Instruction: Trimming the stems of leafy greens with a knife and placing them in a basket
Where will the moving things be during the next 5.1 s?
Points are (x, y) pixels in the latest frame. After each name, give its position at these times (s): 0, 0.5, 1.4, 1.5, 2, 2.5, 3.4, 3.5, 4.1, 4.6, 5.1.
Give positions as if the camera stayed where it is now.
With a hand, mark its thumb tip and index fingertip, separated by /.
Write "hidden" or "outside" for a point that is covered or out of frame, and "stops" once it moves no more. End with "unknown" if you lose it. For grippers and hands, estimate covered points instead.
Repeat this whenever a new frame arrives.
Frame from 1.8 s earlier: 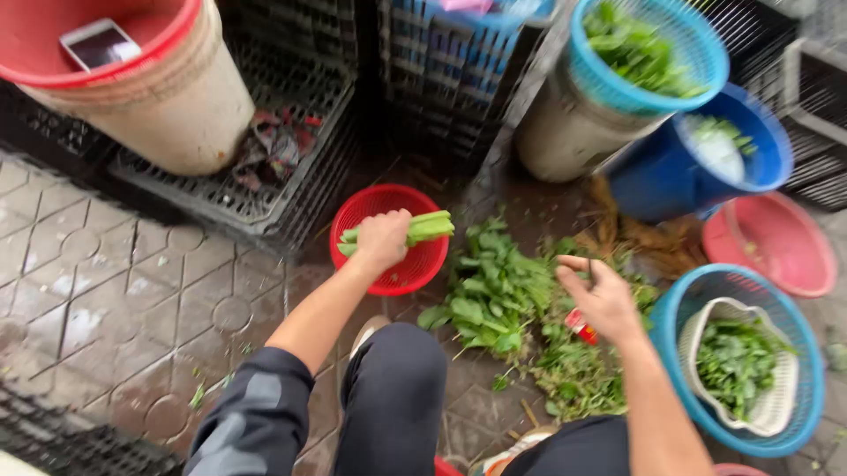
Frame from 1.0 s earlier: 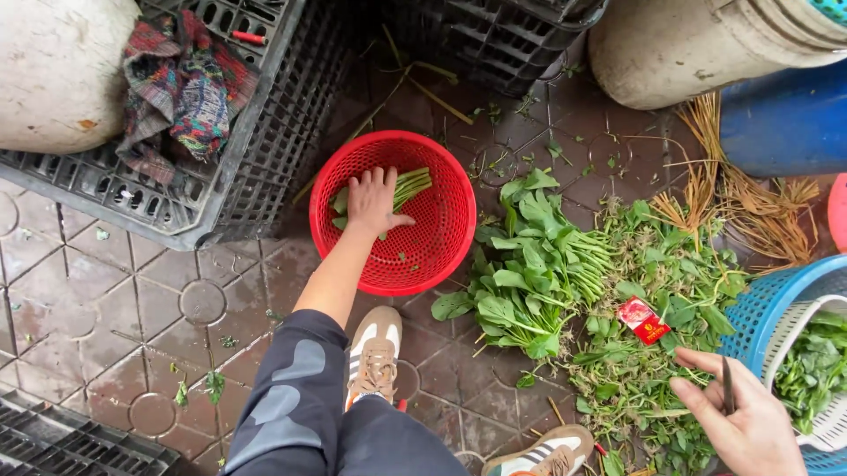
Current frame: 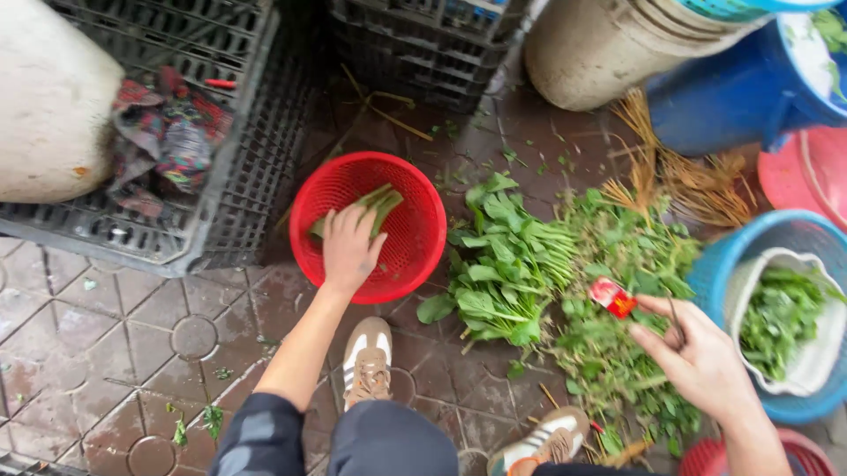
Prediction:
dark-handled knife: (678, 328) (560, 318) (555, 366) (567, 381) (588, 433) (564, 437) (578, 427) (586, 423) (559, 386) (596, 399) (551, 338)
left hand: (383, 235)/(374, 211) (424, 352)/(416, 307) (533, 368)/(540, 334) (553, 374)/(554, 345) (558, 353)/(552, 342) (556, 377)/(556, 360) (559, 393)/(582, 326) (542, 386)/(570, 328) (515, 357)/(524, 319) (551, 367)/(563, 338) (565, 363)/(566, 349)
right hand: (638, 333)/(641, 298) (554, 321)/(556, 318) (558, 325)/(560, 323) (567, 336)/(568, 330) (615, 394)/(576, 376) (605, 380)/(593, 366) (582, 384)/(577, 376) (605, 376)/(596, 373) (531, 343)/(534, 339) (578, 369)/(575, 376) (551, 342)/(550, 327)

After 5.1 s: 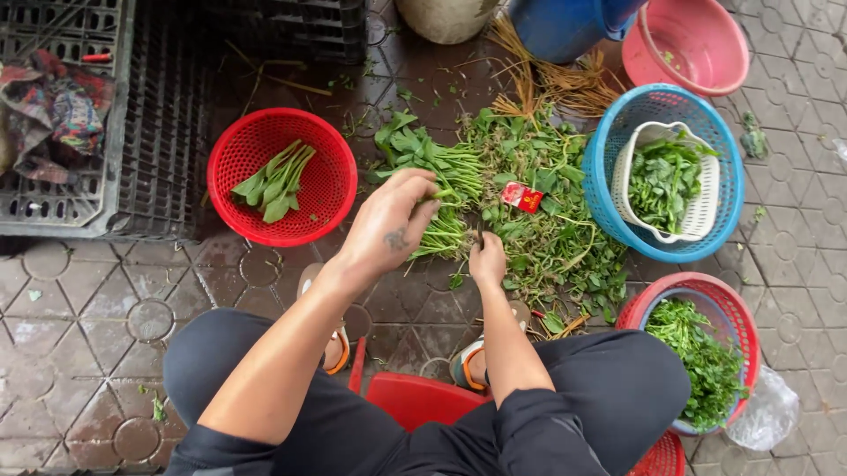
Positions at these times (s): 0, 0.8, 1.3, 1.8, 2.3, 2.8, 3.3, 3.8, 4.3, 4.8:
dark-handled knife: (479, 243) (525, 278) (489, 304) (495, 294) (534, 259) (492, 278) (479, 294) (508, 279) (470, 246) (526, 274)
bunch of leafy greens: hidden (425, 236) (421, 258) (428, 269) (391, 258) (454, 265) (443, 268) (408, 227) (358, 212) (401, 237)
left hand: (435, 204)/(436, 196) (475, 242)/(475, 224) (456, 249)/(458, 245) (468, 260)/(469, 255) (443, 255)/(440, 247) (440, 212)/(456, 215) (451, 222)/(466, 211) (410, 173)/(429, 176) (380, 149)/(387, 144) (463, 247)/(455, 243)
right hand: (480, 246)/(477, 234) (506, 226)/(512, 239) (484, 263)/(484, 233) (544, 247)/(521, 231) (518, 245)/(548, 222) (465, 252)/(472, 242) (452, 258)/(453, 249) (509, 227)/(509, 222) (461, 248)/(460, 250) (502, 249)/(501, 247)

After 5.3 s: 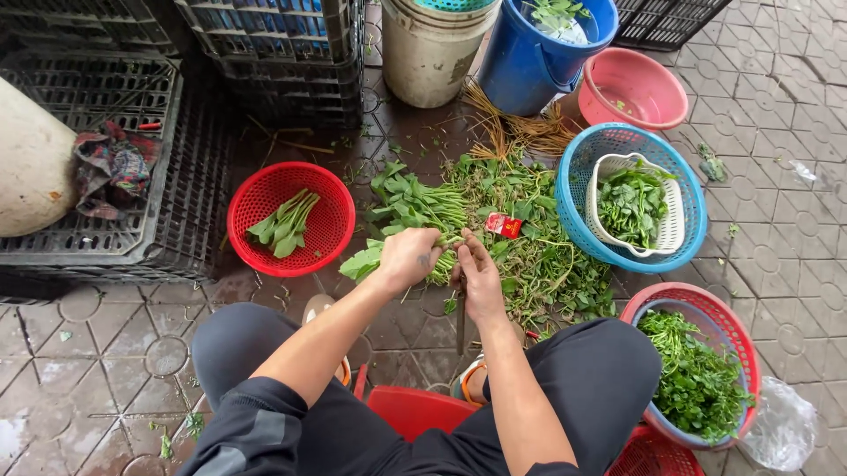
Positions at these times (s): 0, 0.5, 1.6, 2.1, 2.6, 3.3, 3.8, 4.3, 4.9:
dark-handled knife: (461, 297) (470, 288) (452, 291) (476, 316) (458, 264) (482, 284) (460, 293) (456, 291) (450, 282)
bunch of leafy greens: (394, 254) (404, 262) (420, 268) (345, 187) (338, 177) (408, 254) (408, 264) stops
left hand: (440, 249)/(435, 250) (450, 254)/(447, 257) (426, 224)/(439, 228) (328, 140)/(345, 146) (332, 129)/(351, 135) (443, 245)/(432, 246) (442, 254)/(438, 254) (430, 226)/(430, 231) (422, 221)/(432, 223)
right hand: (463, 246)/(464, 231) (468, 243)/(465, 244) (426, 259)/(427, 257) (470, 273)/(471, 271) (451, 264)/(455, 264) (504, 240)/(476, 236) (462, 246)/(456, 235) (438, 253)/(445, 245) (420, 253)/(422, 244)

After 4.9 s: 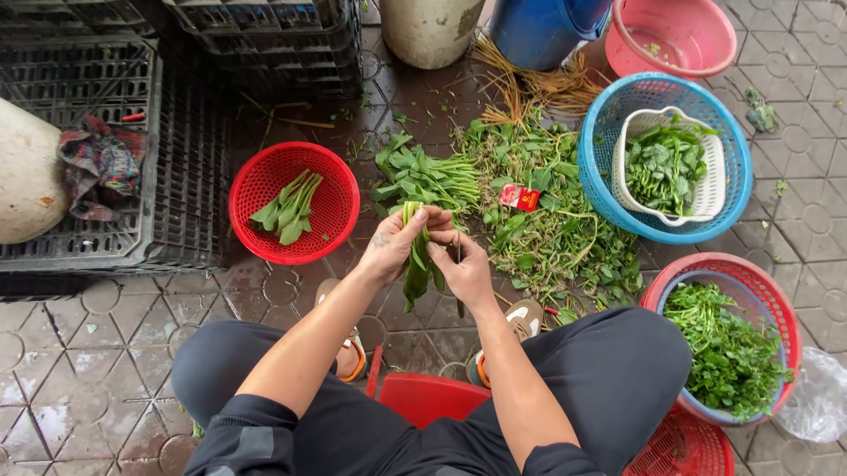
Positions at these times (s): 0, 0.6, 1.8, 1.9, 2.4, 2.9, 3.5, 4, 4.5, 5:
dark-handled knife: (459, 275) hidden (511, 273) (513, 249) (467, 287) (449, 289) (437, 295) (453, 280) (449, 275) (484, 296)
bunch of leafy greens: (417, 257) (300, 166) (397, 232) (418, 245) (403, 264) (409, 268) (396, 272) (399, 264) (401, 252) (339, 197)
left hand: (426, 207)/(439, 208) (279, 126)/(303, 129) (444, 235)/(436, 227) (438, 232)/(432, 227) (430, 244)/(424, 244) (444, 250)/(435, 246) (417, 235)/(412, 234) (405, 218)/(416, 218) (408, 212)/(422, 215) (327, 152)/(349, 156)
right hand: (426, 244)/(427, 234) (472, 238)/(471, 233) (480, 225)/(477, 221) (497, 225)/(484, 221) (479, 230)/(452, 228) (447, 235)/(443, 217) (407, 260)/(416, 244) (413, 255)/(415, 243) (415, 244)/(413, 237) (490, 250)/(495, 243)

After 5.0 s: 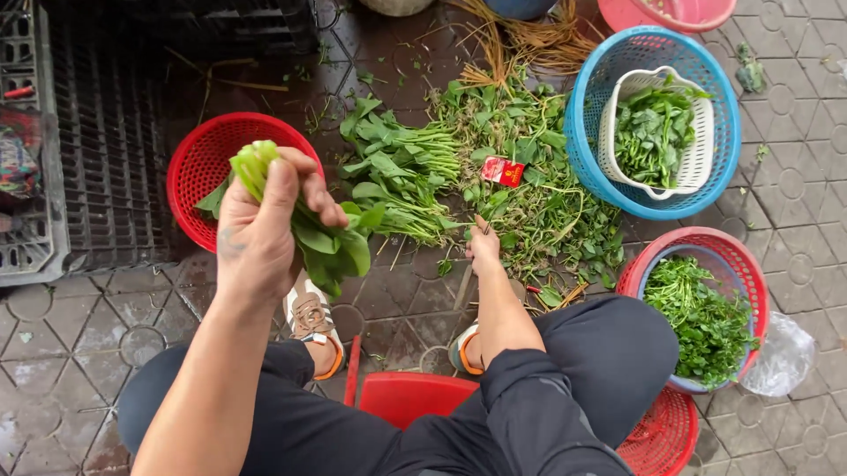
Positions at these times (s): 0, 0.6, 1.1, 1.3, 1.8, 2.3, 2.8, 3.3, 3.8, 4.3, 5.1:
dark-handled knife: (467, 275) (444, 251) (455, 288) (456, 287) (454, 287) (449, 291) (444, 289) (483, 270) (427, 213) (473, 241) (446, 293)
bunch of leafy greens: (302, 218) (396, 215) (377, 228) (385, 235) (396, 240) (406, 255) (388, 263) (339, 225) (226, 195) (320, 206) (365, 232)
left hand: (281, 162)/(310, 164) (447, 210)/(436, 202) (431, 228)/(426, 217) (440, 239)/(437, 229) (438, 235)/(433, 228) (442, 216)/(432, 215) (395, 214)/(404, 210) (339, 178)/(349, 180) (192, 141)/(222, 150) (392, 205)/(370, 195) (417, 222)/(414, 226)
right hand: (473, 227)/(477, 219) (429, 241)/(431, 224) (459, 227)/(444, 216) (464, 224)/(453, 211) (459, 226)/(449, 215) (416, 244)/(432, 229) (405, 251)/(409, 242) (488, 208)/(489, 204) (426, 215)/(425, 203) (423, 218)/(425, 211) (454, 227)/(448, 218)

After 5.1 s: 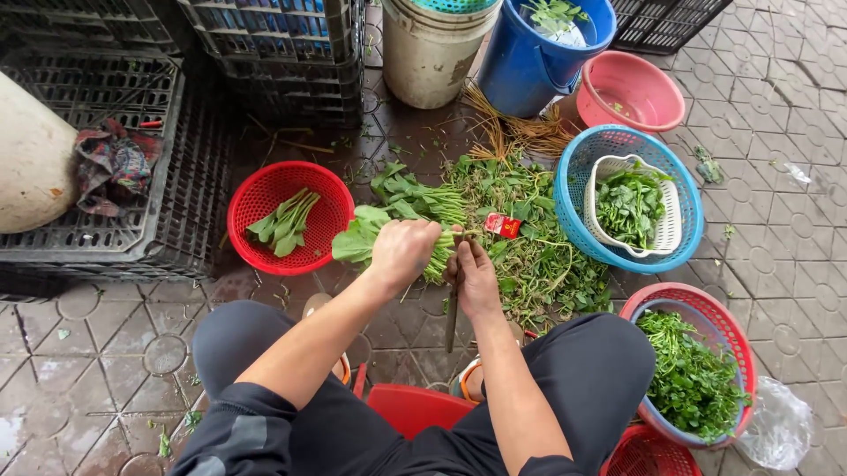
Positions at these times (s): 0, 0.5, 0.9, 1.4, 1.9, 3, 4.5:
dark-handled knife: (453, 297) (466, 288) (456, 293) (443, 292) (432, 262) (342, 220) (328, 267)
bunch of leafy greens: (390, 241) (404, 254) (405, 267) (398, 271) (407, 313) (315, 236) (307, 226)
left hand: (432, 236)/(430, 240) (444, 246)/(437, 246) (423, 234)/(421, 233) (407, 235)/(414, 232) (440, 292)/(443, 291) (327, 264)/(309, 237) (310, 232)/(308, 217)
right hand: (462, 242)/(458, 234) (516, 238)/(491, 236) (431, 263)/(437, 255) (409, 266)/(410, 260) (402, 263)/(401, 256) (308, 203)/(313, 207) (322, 225)/(327, 230)

